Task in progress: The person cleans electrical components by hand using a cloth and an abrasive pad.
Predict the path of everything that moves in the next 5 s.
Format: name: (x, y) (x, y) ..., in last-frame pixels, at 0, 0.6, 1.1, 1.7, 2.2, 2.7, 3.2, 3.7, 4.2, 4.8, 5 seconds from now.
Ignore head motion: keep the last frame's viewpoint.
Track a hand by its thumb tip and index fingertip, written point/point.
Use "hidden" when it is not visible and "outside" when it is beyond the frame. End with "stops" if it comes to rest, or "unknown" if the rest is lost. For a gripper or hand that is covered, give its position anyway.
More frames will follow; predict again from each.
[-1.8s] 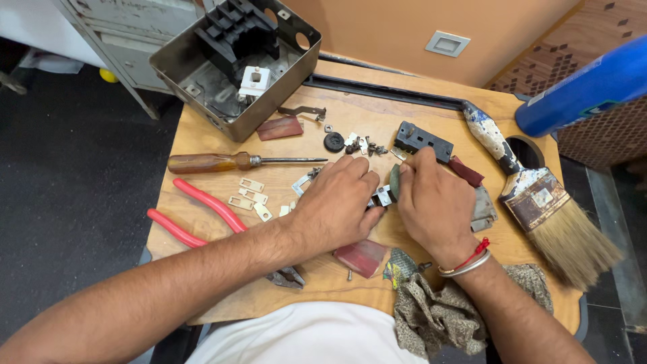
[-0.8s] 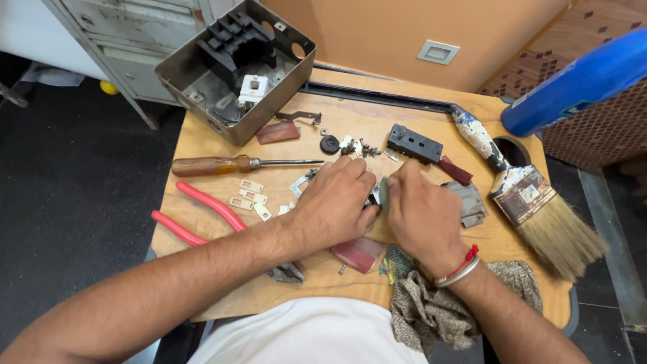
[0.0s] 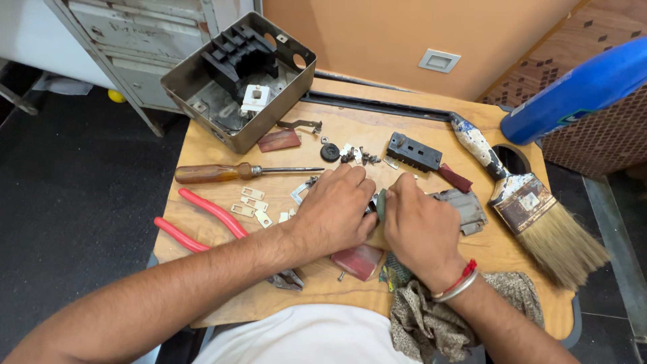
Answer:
black switch block with metal contacts: (371, 205) (373, 205) (374, 204) (375, 206) (376, 207) (377, 204) (379, 205) (381, 200) (386, 195) (386, 194) (384, 188)
green abrasive pad: (381, 206) (383, 206) (382, 207) (393, 195) (394, 196) (394, 196) (395, 197) (394, 201) (397, 193) (394, 197) (386, 200)
left hand: (372, 219)/(365, 199) (374, 220)/(366, 200) (373, 220)/(366, 199) (376, 222)/(366, 200) (376, 224)/(367, 201) (376, 222)/(368, 200) (377, 223)/(368, 201) (375, 225)/(365, 205) (374, 220)/(363, 212) stops
right hand: (389, 192)/(400, 195) (391, 191)/(402, 193) (389, 197)/(401, 195) (400, 180)/(413, 182) (402, 181)/(413, 180) (400, 180)/(412, 186) (402, 181)/(413, 181) (401, 187)/(413, 188) (401, 181)/(412, 182) (399, 182)/(410, 185) (392, 185)/(404, 186)

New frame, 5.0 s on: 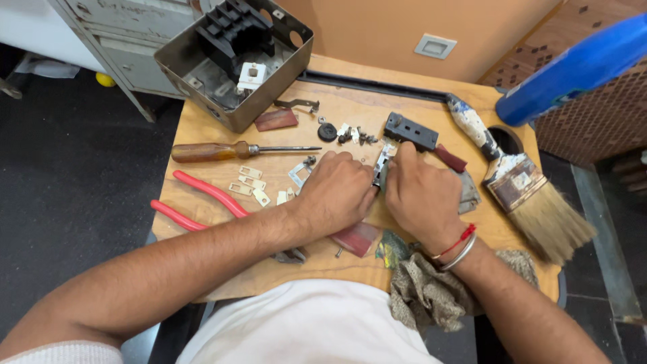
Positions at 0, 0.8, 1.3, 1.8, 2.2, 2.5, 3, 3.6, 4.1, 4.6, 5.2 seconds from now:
right hand: (390, 164)/(402, 164) (389, 162)/(400, 163) (388, 162)/(399, 163) (387, 166)/(394, 164) (395, 151)/(403, 152) (396, 155)/(405, 157) (398, 155)/(407, 156) (387, 168)/(395, 167) (385, 169)/(395, 166) (387, 167)/(396, 166) (398, 153)/(407, 156)

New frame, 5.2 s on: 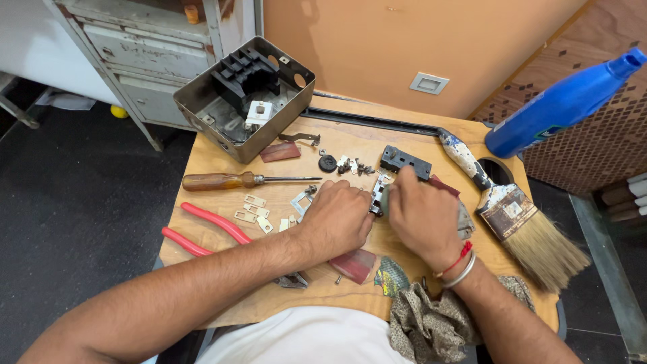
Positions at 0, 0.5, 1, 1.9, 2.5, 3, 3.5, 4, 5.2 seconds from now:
green abrasive pad: (385, 200) (386, 201) (379, 212) (380, 202) (375, 212) (386, 200) (383, 199) (382, 202) (374, 210)
right hand: (394, 185)/(402, 188) (394, 185)/(402, 186) (385, 196)/(396, 197) (388, 184)/(396, 187) (382, 197)/(392, 196) (394, 183)/(403, 186) (389, 183)/(396, 183) (389, 185)/(398, 185) (378, 193)/(387, 192)

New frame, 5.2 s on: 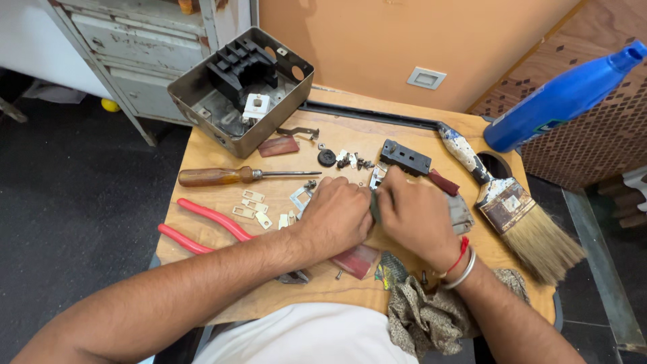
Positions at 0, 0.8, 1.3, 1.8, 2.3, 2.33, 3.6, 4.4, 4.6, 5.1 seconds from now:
black switch block with metal contacts: (376, 185) (377, 188) (379, 190) (379, 190) (379, 192) (380, 192) (404, 188) (366, 178) (372, 187) (385, 200)
green abrasive pad: (375, 206) (379, 203) (385, 201) (383, 200) (384, 200) (388, 196) (414, 215) (408, 192) (398, 193) (405, 180)
left hand: (365, 214)/(358, 211) (367, 214)/(359, 211) (368, 216)/(358, 211) (368, 215)/(359, 211) (368, 217)/(359, 212) (369, 217)/(360, 212) (403, 228)/(380, 218) (355, 131)/(380, 151) (357, 143)/(395, 159) (377, 158)/(406, 178)
right hand: (379, 189)/(388, 189) (387, 185)/(395, 186) (390, 185)/(399, 187) (389, 186)/(398, 185) (391, 186)/(400, 187) (393, 185)/(401, 186) (418, 197)/(407, 195) (416, 187)/(420, 149) (406, 180)/(401, 168) (423, 161)/(419, 165)

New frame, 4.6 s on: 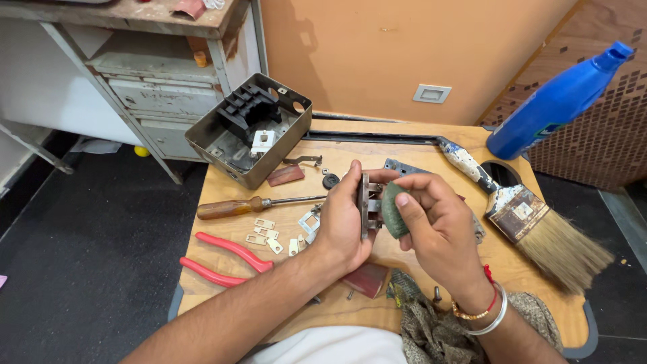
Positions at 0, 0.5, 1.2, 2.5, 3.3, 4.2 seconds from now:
black switch block with metal contacts: (370, 206) (384, 218) (379, 219) (376, 207) (362, 201) (369, 207)
green abrasive pad: (393, 210) (400, 197) (389, 214) (386, 214) (411, 234) hidden
patterned grey-brown cloth: (445, 332) (445, 332) (445, 332) (445, 332) (445, 332) (400, 242)
left hand: (352, 166)/(389, 178) (371, 179)/(403, 195) (370, 178)/(402, 192) (366, 172)/(397, 186) (352, 166)/(388, 179) (365, 173)/(391, 181)
right hand: (401, 197)/(396, 186) (415, 177)/(413, 181) (402, 195)/(399, 195) (401, 192)/(402, 199) (415, 315)/(428, 284) (390, 213)/(376, 212)

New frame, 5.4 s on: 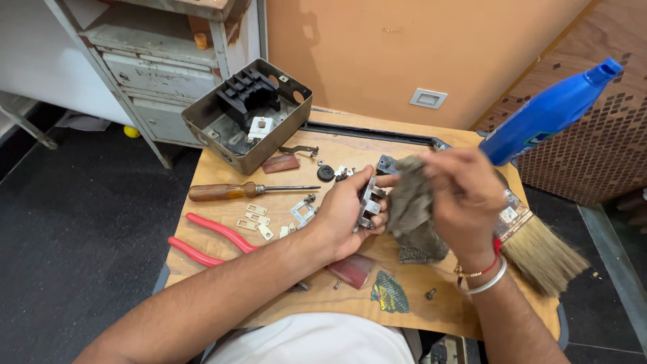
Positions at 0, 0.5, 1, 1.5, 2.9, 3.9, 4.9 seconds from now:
black switch block with metal contacts: (369, 202) (360, 208) (365, 205) (370, 202) hidden hidden (388, 185)
patterned grey-brown cloth: (417, 210) (390, 211) (379, 202) (407, 216) (372, 185) (368, 174) (394, 160)
left hand: (368, 168)/(398, 181) (334, 145)/(382, 185) (339, 150)/(383, 179) (327, 147)/(387, 168) (331, 136)/(367, 145) (320, 136)/(391, 151) (374, 173)/(383, 185)
right hand: (431, 162)/(425, 154) (396, 210)/(370, 201) (372, 228)/(363, 212) (411, 173)/(413, 169) (354, 226)/(364, 199) (368, 178)/(381, 159) (400, 135)/(396, 144)

